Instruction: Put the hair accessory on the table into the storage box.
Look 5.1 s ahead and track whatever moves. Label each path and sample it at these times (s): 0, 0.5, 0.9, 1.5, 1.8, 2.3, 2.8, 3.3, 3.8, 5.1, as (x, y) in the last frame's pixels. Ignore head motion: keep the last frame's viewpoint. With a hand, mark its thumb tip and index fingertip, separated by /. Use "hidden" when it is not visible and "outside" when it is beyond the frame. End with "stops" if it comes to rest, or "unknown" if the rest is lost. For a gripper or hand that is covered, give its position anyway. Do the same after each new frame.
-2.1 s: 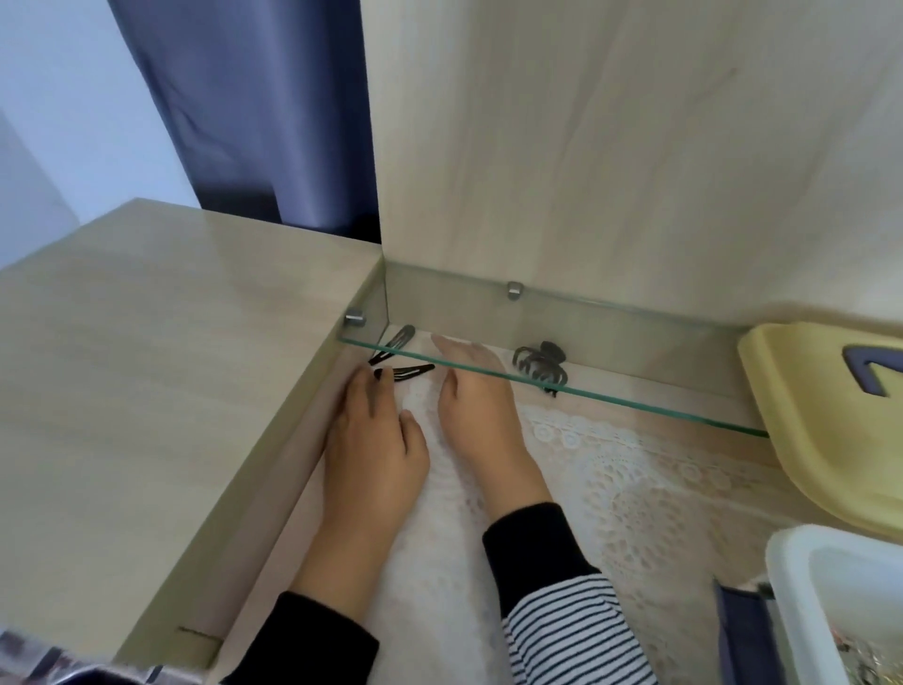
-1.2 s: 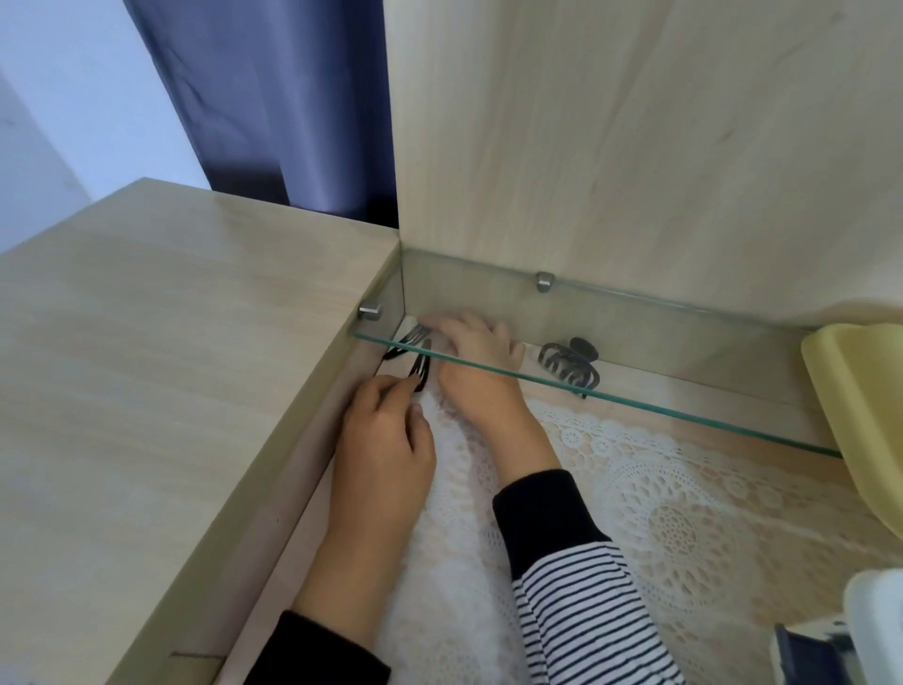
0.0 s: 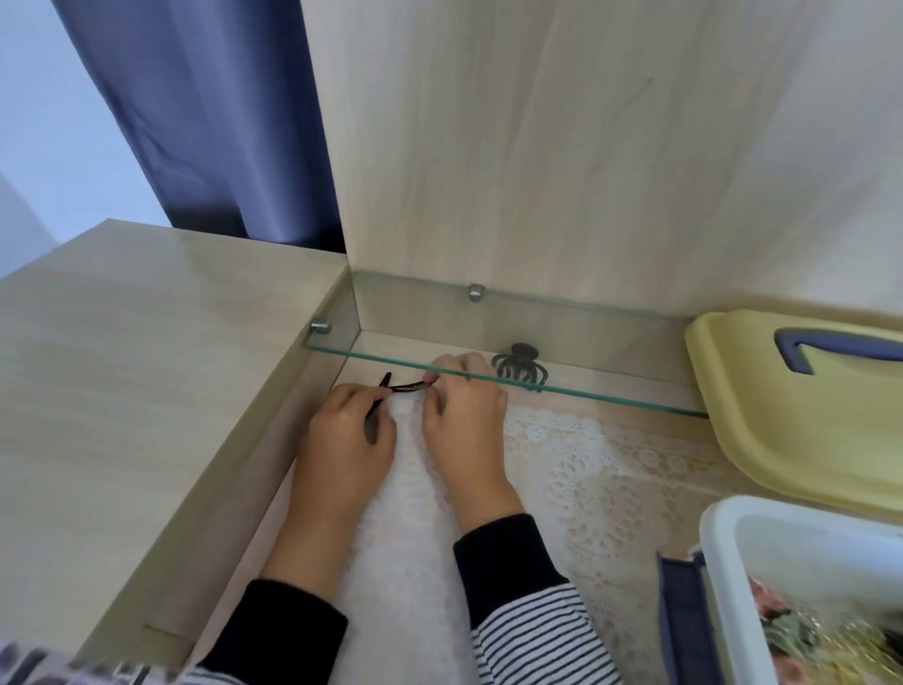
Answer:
black snap hair clip: (377, 407) (400, 405) (439, 445) (484, 458) (696, 452) outside (864, 589) (856, 621) (825, 684) hidden
black snap hair clip: (411, 386) (447, 429) (481, 462) (579, 500) outside outside outside outside outside outside
left hand: (384, 410)/(391, 395) (383, 430)/(399, 405) (424, 467)/(439, 449) (488, 452)/(515, 438) (674, 447)/(758, 435) (879, 552)/outside (845, 563)/outside (845, 574)/outside (839, 636)/(869, 662) (832, 534)/(860, 517)
right hand: (439, 395)/(428, 383) (469, 451)/(463, 442) (491, 495)/(488, 477) (589, 529)/(578, 490) outside outside outside outside outside outside

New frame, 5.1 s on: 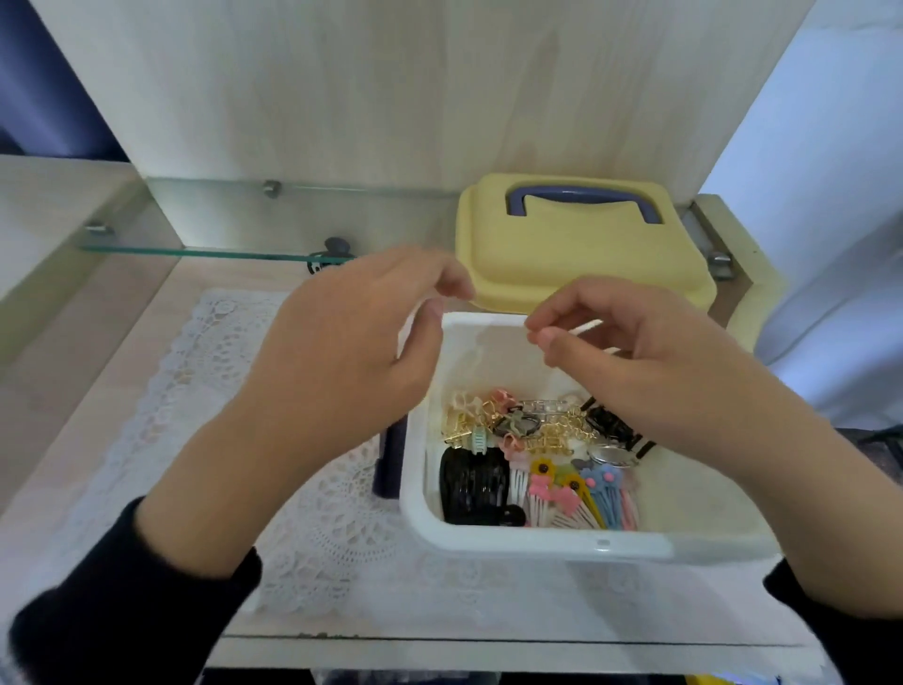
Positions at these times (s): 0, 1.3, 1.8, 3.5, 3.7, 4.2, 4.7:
black claw hair clip: (332, 254) (332, 254) (320, 256) (281, 217) (440, 199) (553, 384) (570, 409)
left hand: (433, 297)/(465, 287) (230, 350)/(213, 304) (228, 348)/(217, 302) (350, 315)/(373, 294) (434, 298)/(464, 294) (452, 307)/(499, 314) (454, 312)/(499, 315)
right hand: (536, 325)/(525, 333) (306, 308)/(367, 267) (335, 272)/(354, 274) (233, 230)/(265, 227) (414, 206)/(440, 206) (551, 403)/(551, 373) (591, 397)/(532, 369)

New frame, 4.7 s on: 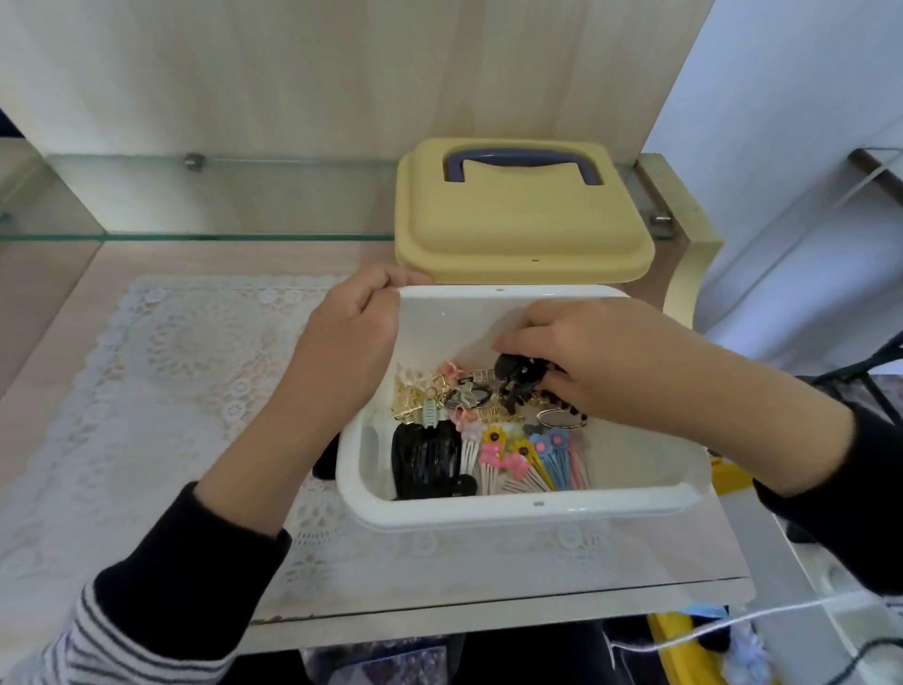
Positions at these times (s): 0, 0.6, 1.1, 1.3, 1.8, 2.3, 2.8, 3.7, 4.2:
black snap hair clip: (449, 489) (433, 491) (429, 486) (442, 475) (436, 461) (440, 462) hidden hidden hidden
black claw hair clip: (519, 377) (489, 363) stops
white plastic storage box: (519, 410) (519, 410) (519, 410) (519, 410) (519, 410) (519, 410) (519, 410) (514, 405) (458, 402)
left hand: (393, 286)/(439, 287) (390, 285)/(437, 286) (391, 285)/(437, 287) (391, 286)/(438, 288) (388, 289)/(435, 290) (390, 286)/(435, 290) (378, 285)/(414, 266) (341, 346)/(388, 331) (283, 341)/(323, 323)
right hand: (535, 364)/(478, 340) (452, 496)/(453, 467) (443, 480)/(447, 462) (446, 474)/(449, 465) (435, 418)/(434, 425) (447, 430)/(438, 432) (581, 294)/(563, 295) (663, 366)/(598, 345) (604, 360)/(538, 345)

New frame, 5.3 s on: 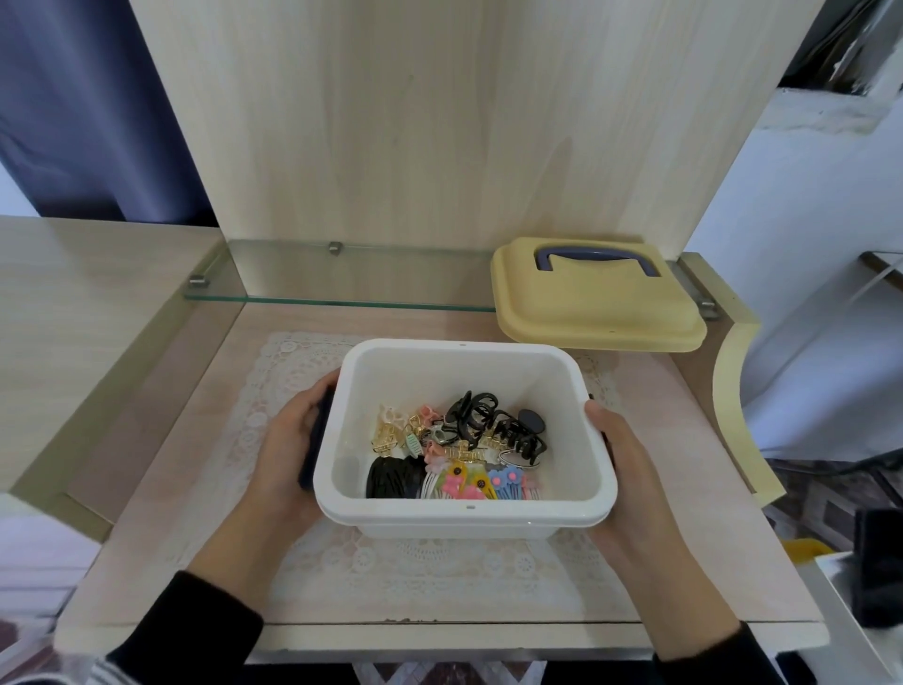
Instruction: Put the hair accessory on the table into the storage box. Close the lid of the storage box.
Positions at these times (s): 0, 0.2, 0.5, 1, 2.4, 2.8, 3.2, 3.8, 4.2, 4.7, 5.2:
white plastic storage box: (464, 438) (472, 439) (469, 525) stops
yellow lid with gray handle: (597, 292) (597, 292) (597, 292) (597, 292) (556, 296) (478, 368) (468, 409) (471, 421) stops
left hand: (343, 379)/(374, 375) (351, 381)/(383, 382) (279, 331)/(321, 326) (489, 238)/(502, 256) (418, 269)/(442, 259) (344, 336)/(363, 310) (342, 378)/(347, 351) (338, 390)/(343, 357) (339, 392)/(345, 358) (338, 385)/(326, 357) (351, 389)/(361, 410)
right hand: (576, 408)/(549, 400) (584, 409)/(552, 397) (658, 395)/(645, 387) (720, 261)/(693, 275) (682, 255)/(665, 245) (608, 340)/(598, 323) (601, 375)/(592, 355) (595, 380)/(591, 365) (593, 382)/(582, 375) (593, 384)/(609, 384) (585, 385)/(568, 419)

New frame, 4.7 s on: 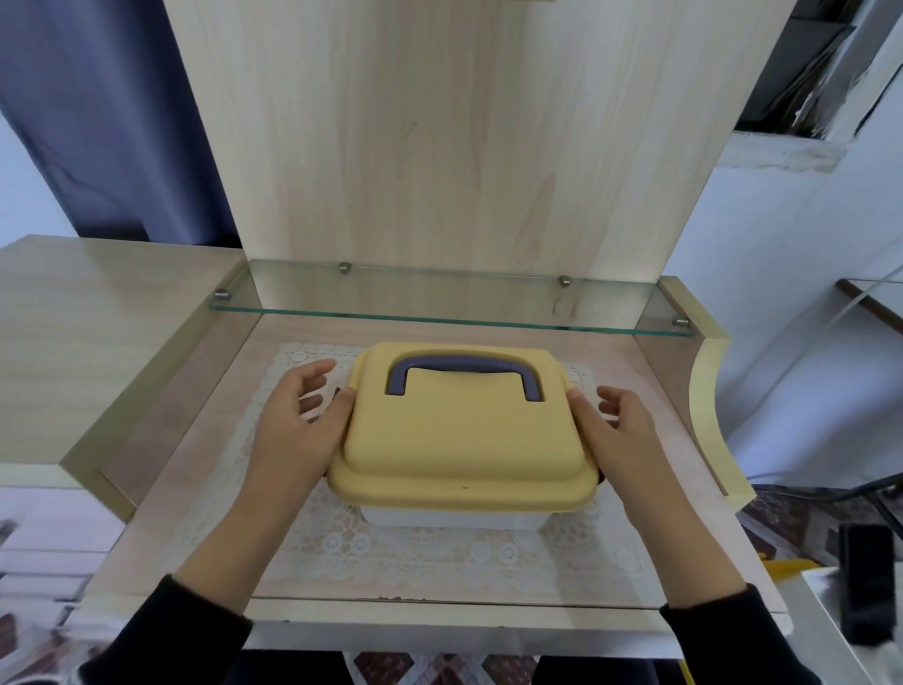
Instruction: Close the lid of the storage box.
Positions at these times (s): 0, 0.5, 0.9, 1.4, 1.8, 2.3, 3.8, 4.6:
white plastic storage box: (456, 516) (456, 516) (456, 516) (456, 516) (456, 516) (456, 516) (590, 320) (595, 310)
yellow lid with gray handle: (463, 424) (462, 424) (462, 424) (463, 422) (462, 422) (463, 423) (606, 237) (610, 240)
left hand: (343, 384)/(333, 359) (354, 387)/(362, 407) (356, 389)/(377, 401) (398, 376)/(358, 358) (399, 375)/(387, 364) (398, 372)/(367, 352) (487, 215)/(538, 213) (524, 221)/(562, 224)
right hand: (571, 387)/(589, 390) (564, 388)/(550, 421) (568, 387)/(569, 414) (549, 374)/(536, 377) (550, 373)/(539, 374) (549, 373)/(541, 369) (720, 222)/(681, 207) (695, 235)/(669, 231)

